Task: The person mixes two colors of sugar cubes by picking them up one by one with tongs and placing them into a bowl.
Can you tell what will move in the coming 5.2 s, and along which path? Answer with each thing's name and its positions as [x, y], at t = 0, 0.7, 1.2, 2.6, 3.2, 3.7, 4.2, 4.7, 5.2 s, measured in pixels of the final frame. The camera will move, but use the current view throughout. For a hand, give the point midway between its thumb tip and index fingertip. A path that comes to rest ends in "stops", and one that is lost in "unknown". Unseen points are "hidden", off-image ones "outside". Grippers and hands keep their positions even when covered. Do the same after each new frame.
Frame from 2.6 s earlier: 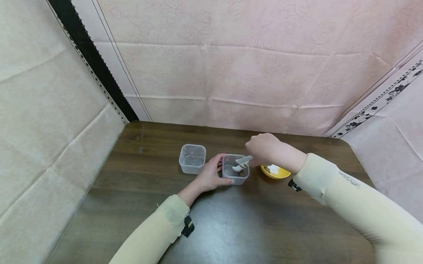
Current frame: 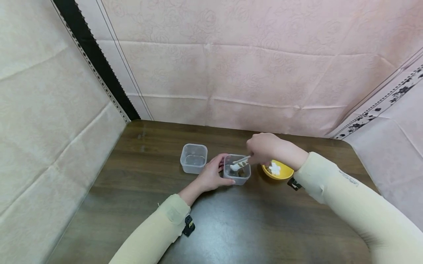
white tongs with patterned tips: [242, 162] [256, 158] [276, 157] [281, 161] [284, 155] [275, 155] [261, 159] [250, 162] [243, 165]
right hand: [253, 163] [271, 163] [291, 163] [292, 166] [298, 160] [291, 159] [275, 163] [261, 163] [252, 161]

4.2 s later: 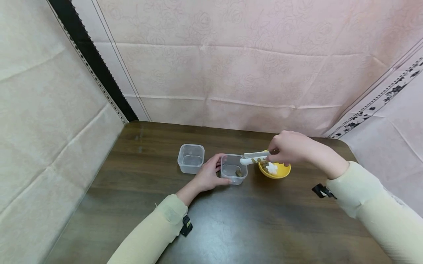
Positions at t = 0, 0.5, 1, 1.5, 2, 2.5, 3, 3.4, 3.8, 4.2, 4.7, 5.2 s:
white tongs with patterned tips: [256, 158] [245, 161] [239, 164] [239, 166] [238, 167] [239, 163] [247, 160] [252, 159] [255, 155] [266, 155] [277, 157] [277, 162]
right hand: [270, 162] [257, 162] [248, 160] [247, 161] [246, 162] [250, 163] [261, 162] [267, 161] [271, 159] [282, 159] [292, 162] [288, 167]

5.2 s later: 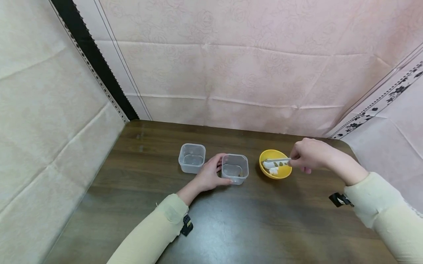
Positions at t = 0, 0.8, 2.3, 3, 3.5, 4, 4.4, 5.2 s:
white tongs with patterned tips: [279, 162] [280, 157] [245, 163] [240, 167] [240, 170] [241, 170] [240, 170] [245, 161]
right hand: [290, 167] [294, 162] [259, 162] [249, 163] [247, 163] [246, 163] [247, 163] [257, 164]

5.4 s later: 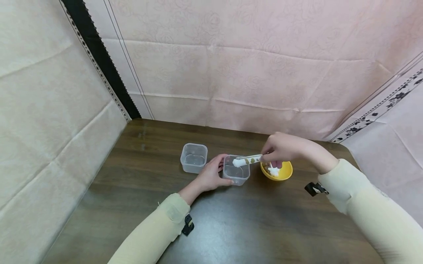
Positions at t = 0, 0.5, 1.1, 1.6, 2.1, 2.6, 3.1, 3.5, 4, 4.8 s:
white tongs with patterned tips: [250, 160] [258, 155] [271, 154] [281, 157] [285, 162] [284, 168] [284, 167] [286, 164] stops
right hand: [263, 164] [270, 160] [286, 162] [292, 164] [295, 169] [293, 173] [294, 173] [295, 170] [298, 171] [293, 171]

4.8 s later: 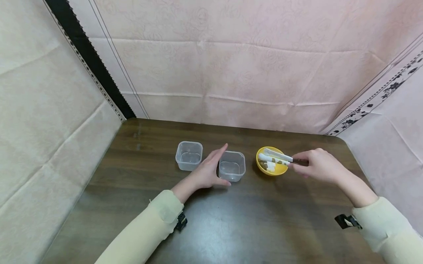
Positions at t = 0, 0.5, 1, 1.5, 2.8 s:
white tongs with patterned tips: [280, 158] [279, 159] [278, 162] [272, 178] [263, 196]
left hand: [228, 163] [226, 163] [218, 163] [197, 162] [159, 165]
right hand: [288, 167] [288, 167] [287, 171] [280, 184] [269, 198]

